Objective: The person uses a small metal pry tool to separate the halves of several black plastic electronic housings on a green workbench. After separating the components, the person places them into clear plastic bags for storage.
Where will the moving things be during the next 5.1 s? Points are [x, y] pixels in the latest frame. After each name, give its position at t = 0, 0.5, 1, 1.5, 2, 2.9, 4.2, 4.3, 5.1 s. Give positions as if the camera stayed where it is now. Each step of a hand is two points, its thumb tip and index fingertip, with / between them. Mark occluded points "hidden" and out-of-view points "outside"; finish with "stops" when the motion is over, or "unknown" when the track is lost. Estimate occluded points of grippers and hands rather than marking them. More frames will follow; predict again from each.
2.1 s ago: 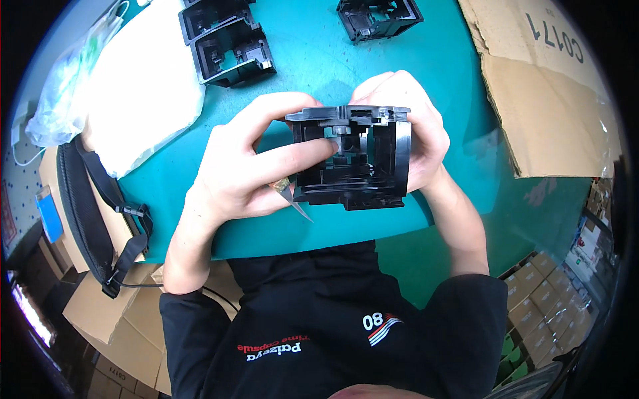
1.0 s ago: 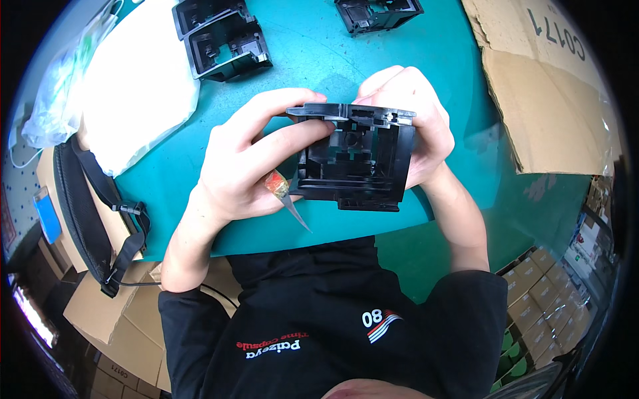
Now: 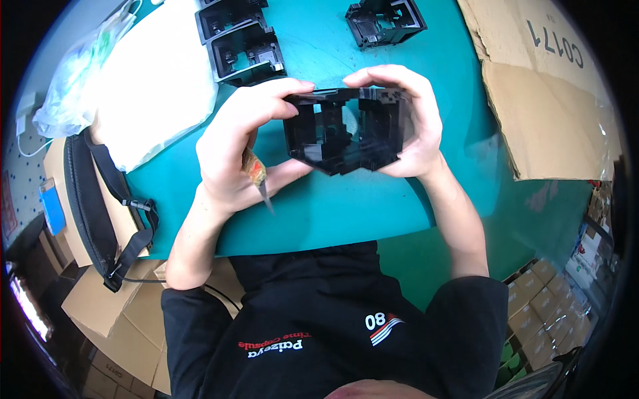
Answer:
small knife with red handle: [258, 177] [246, 116] [246, 101] [282, 141] [316, 140] [314, 153] [317, 142] [316, 134] [313, 121]
black plastic housing: [345, 130] [267, 98] [261, 81] [254, 88] stops
black plastic housing: [385, 22] [385, 22] [384, 20] [383, 82] [365, 123] [356, 124] [356, 123] [356, 122] [350, 135]
left hand: [314, 164]/[294, 106] [252, 129]/[247, 77] [252, 107]/[232, 71] [299, 144]/[286, 121] [305, 146]/[314, 113] [307, 157]/[309, 135] [310, 150]/[302, 137] [306, 138]/[301, 125] [308, 127]/[290, 128]
right hand: [345, 154]/[362, 78] [398, 69]/[405, 60] [368, 42]/outside [393, 157]/[389, 61] [342, 151]/[344, 91] [329, 158]/[340, 98] [325, 158]/[342, 96] [326, 157]/[350, 95] [326, 169]/[351, 105]

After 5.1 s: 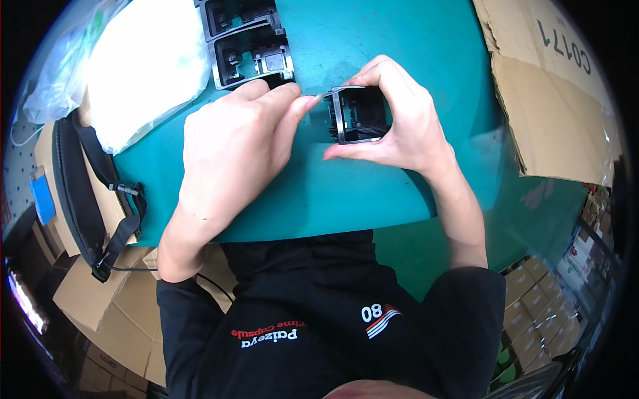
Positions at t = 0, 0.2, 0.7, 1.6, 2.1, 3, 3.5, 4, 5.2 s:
small knife with red handle: [316, 98] [318, 105] [293, 79] [326, 111] [325, 126] [336, 121] [335, 125] [334, 130] [347, 150]
black plastic housing: [356, 115] [357, 114] [358, 115] [365, 147] [377, 126] [380, 105] [373, 112] [375, 118] [356, 48]
left hand: [310, 104]/[290, 105] [308, 110]/[285, 115] [293, 86]/[286, 84] [327, 120]/[336, 104] [308, 132]/[313, 124] [329, 132]/[335, 87] [327, 136]/[328, 103] [333, 134]/[323, 103] [339, 138]/[323, 125]
right hand: [327, 151]/[358, 84] [328, 150]/[359, 84] [336, 143]/[346, 79] [398, 170]/[354, 87] [363, 202]/[404, 94] [445, 52]/[346, 59] [427, 57]/[350, 58] [426, 59]/[346, 63] unknown

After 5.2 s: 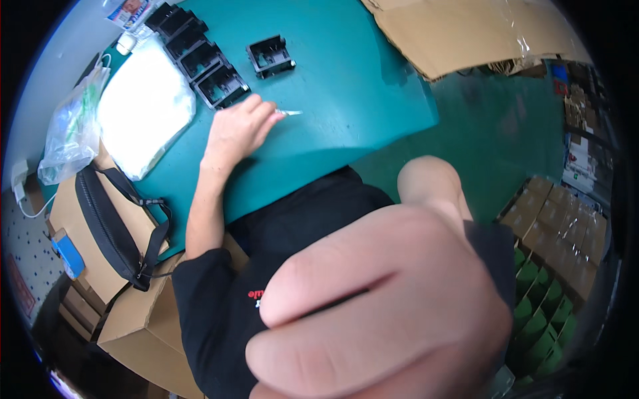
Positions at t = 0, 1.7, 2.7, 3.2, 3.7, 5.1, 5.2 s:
small knife with red handle: [281, 114] [224, 127] stops
black plastic housing: [271, 57] [271, 57] [271, 57] [271, 57] [271, 57] [281, 50] [295, 85]
clear plastic bag: hidden hidden [197, 163] [180, 191] [217, 179] [309, 106] [319, 123]
left hand: [281, 116]/[268, 113] [168, 107]/[162, 109] [183, 182]/[186, 183] [175, 187]/[176, 201] [221, 186]/[203, 204] [281, 75]/[259, 39] [280, 114]/[258, 72]
right hand: [318, 395]/outside [177, 174]/[171, 176] [220, 127]/[226, 145] [209, 161]/[210, 136] [237, 155]/[236, 147] [338, 90]/[323, 105] [337, 89]/[319, 104]

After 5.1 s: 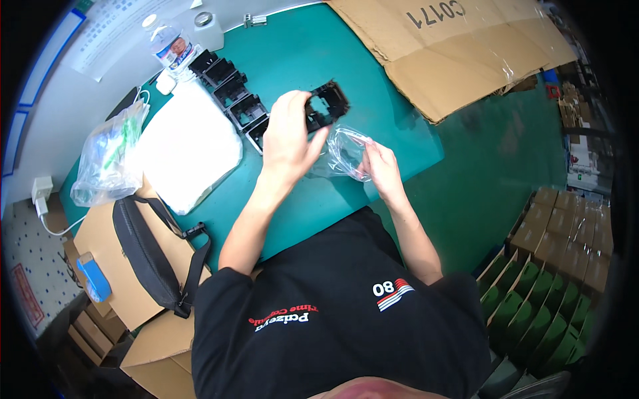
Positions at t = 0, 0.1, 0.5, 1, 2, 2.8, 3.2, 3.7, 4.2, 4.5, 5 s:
black plastic housing: [324, 106] [341, 138] [353, 171] [337, 159] [332, 157] [353, 123] [359, 110] stops
clear plastic bag: [344, 154] [354, 168] [359, 147] [345, 146] [331, 147] [359, 123] [371, 110] stops
clear plastic bag: hidden hidden hidden hidden hidden hidden hidden [251, 211] [275, 204] [282, 223] [292, 207]
left hand: [324, 127]/[308, 97] [327, 161]/[317, 127] [339, 191]/[340, 160] [331, 179]/[323, 160] [305, 166]/[301, 163] [242, 158]/[237, 146] [208, 148]/[206, 151] [247, 195]/[241, 188] [248, 209]/[248, 212] [282, 208]/[273, 219] [283, 211]/[270, 228]
right hand: [366, 140]/[354, 152] [366, 139]/[351, 151] [380, 139]/[357, 140] [357, 169]/[362, 156] [339, 159]/[339, 152] [389, 133]/[371, 115] [387, 112]/[395, 92] [257, 212]/[237, 170] [285, 177]/[288, 169] [275, 243]/[284, 220] [296, 201]/[302, 191]

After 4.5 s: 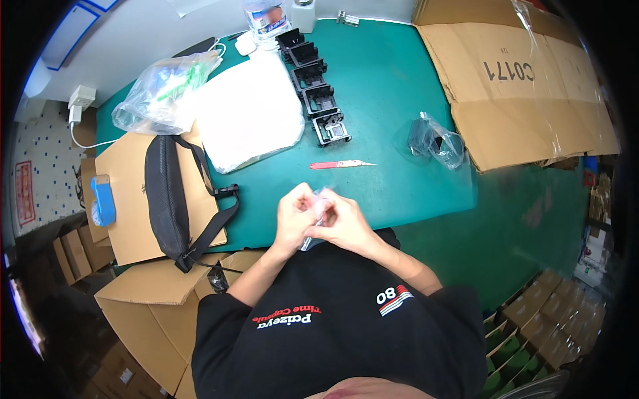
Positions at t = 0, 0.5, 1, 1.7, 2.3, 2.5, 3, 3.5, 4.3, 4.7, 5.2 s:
black plastic housing: [330, 129] [330, 129] [330, 129] [335, 143] [348, 186] [343, 172] [347, 165] [374, 164] [415, 133] stops
clear plastic bag: [318, 214] [332, 203] [334, 191] [374, 168] [356, 164] [350, 153] [351, 160] [372, 162] [413, 131] [419, 129] [419, 129]
left hand: [323, 200]/[310, 207] [322, 204]/[306, 214] [312, 180]/[314, 171] [327, 163]/[327, 152] [335, 199]/[342, 175] [335, 190]/[334, 166] [346, 179]/[335, 158] [344, 182]/[344, 163] [269, 141]/[266, 126] [268, 121]/[267, 119] [293, 180]/[294, 172]
right hand: [304, 230]/[321, 212] [338, 198]/[347, 192] [346, 184]/[343, 160] [392, 160]/[375, 157] [366, 171]/[365, 151] [367, 173]/[373, 147] [342, 192]/[357, 173] [383, 159]/[389, 158] [421, 154]/[425, 132] [433, 160]/[454, 146] [303, 181]/[299, 150]

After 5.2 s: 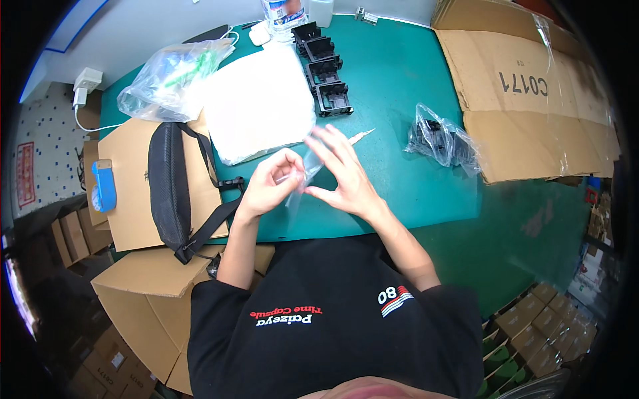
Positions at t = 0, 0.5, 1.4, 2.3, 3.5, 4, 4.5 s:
black plastic housing: [333, 99] [333, 99] [333, 99] [333, 99] [357, 179] [357, 156] [377, 173]
clear plastic bag: [303, 180] [329, 175] [335, 191] [344, 188] [364, 153] [361, 151] [376, 168]
left hand: [300, 177]/[302, 169] [307, 180]/[310, 175] [325, 188]/[309, 190] [337, 173]/[334, 156] [339, 191]/[352, 167] [352, 182]/[346, 154] [344, 164]/[343, 151]
right hand: [310, 179]/[309, 147] [342, 158]/[341, 162] [347, 184]/[354, 175] [357, 187]/[347, 162] [379, 165]/[380, 145] [359, 182]/[380, 172] [385, 170]/[389, 172]

